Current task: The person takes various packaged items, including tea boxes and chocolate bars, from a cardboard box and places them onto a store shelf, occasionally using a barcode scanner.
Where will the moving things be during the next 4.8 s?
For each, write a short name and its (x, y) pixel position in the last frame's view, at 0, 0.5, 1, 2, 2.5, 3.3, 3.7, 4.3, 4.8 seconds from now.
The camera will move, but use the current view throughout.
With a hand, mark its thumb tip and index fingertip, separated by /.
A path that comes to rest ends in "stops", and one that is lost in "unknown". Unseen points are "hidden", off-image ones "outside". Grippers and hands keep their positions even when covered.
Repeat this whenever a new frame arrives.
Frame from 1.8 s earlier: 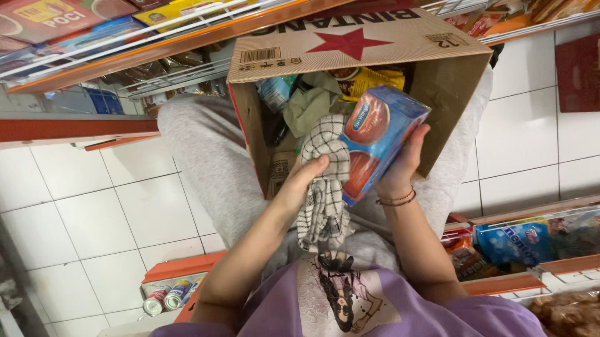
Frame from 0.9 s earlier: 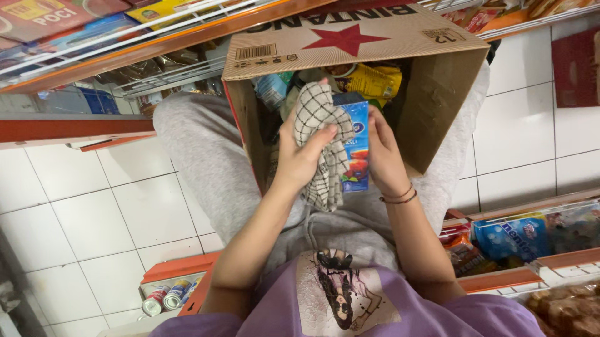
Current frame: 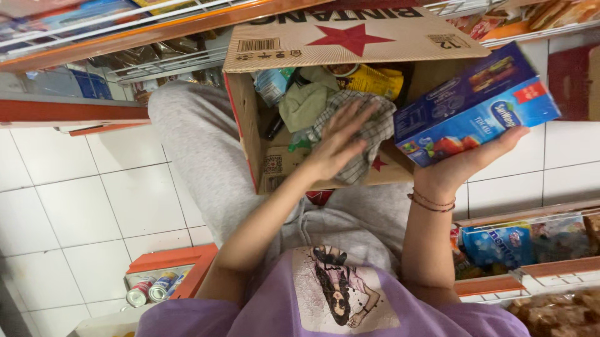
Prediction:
blue SariWangi tea box: (473, 108) (423, 109) (414, 111) (404, 118) (400, 126) (419, 124) (385, 125) (262, 130) (187, 108)
checkered cloth: (358, 129) (348, 117) stops
black barcode scanner: (274, 124) (297, 86) (296, 90) (318, 145) (367, 223) (319, 150) (278, 111) hidden hidden
left hand: (364, 141)/(365, 103) (304, 110)/(303, 101) (294, 118)/(282, 85) (328, 189)/(323, 181) (346, 263)/(360, 224) (335, 192)/(318, 154) (305, 135)/(290, 101) (255, 150)/(219, 97) (159, 145)/(110, 98)
right hand: (531, 131)/(518, 91) (466, 118)/(443, 103) (458, 118)/(437, 100) (448, 126)/(390, 110) (433, 131)/(390, 115) (438, 143)/(408, 116) (383, 148)/(391, 117) (287, 171)/(285, 132) (254, 118)/(242, 109)

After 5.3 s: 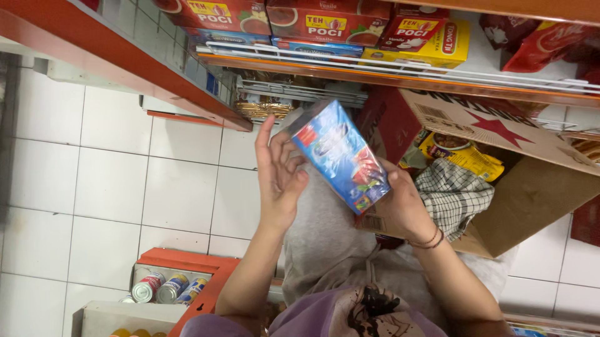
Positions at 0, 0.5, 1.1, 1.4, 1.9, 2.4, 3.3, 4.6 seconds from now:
blue SariWangi tea box: (339, 155) (333, 138) (327, 135) (338, 112) (342, 49) (342, 39) (331, 32) (331, 32)
left hand: (307, 172)/(269, 117) (283, 192)/(278, 136) (325, 175)/(292, 89) (313, 151)/(274, 84) (299, 82)/(281, 48) (303, 66)/(280, 29) (298, 46)/(274, 29) (330, 93)/(322, 68)
right hand: (394, 171)/(363, 156) (371, 171)/(386, 116) (341, 184)/(374, 134) (369, 134)/(393, 89) (366, 87)/(396, 44) (366, 77)/(399, 42) (371, 66)/(383, 45) (370, 97)/(382, 68)

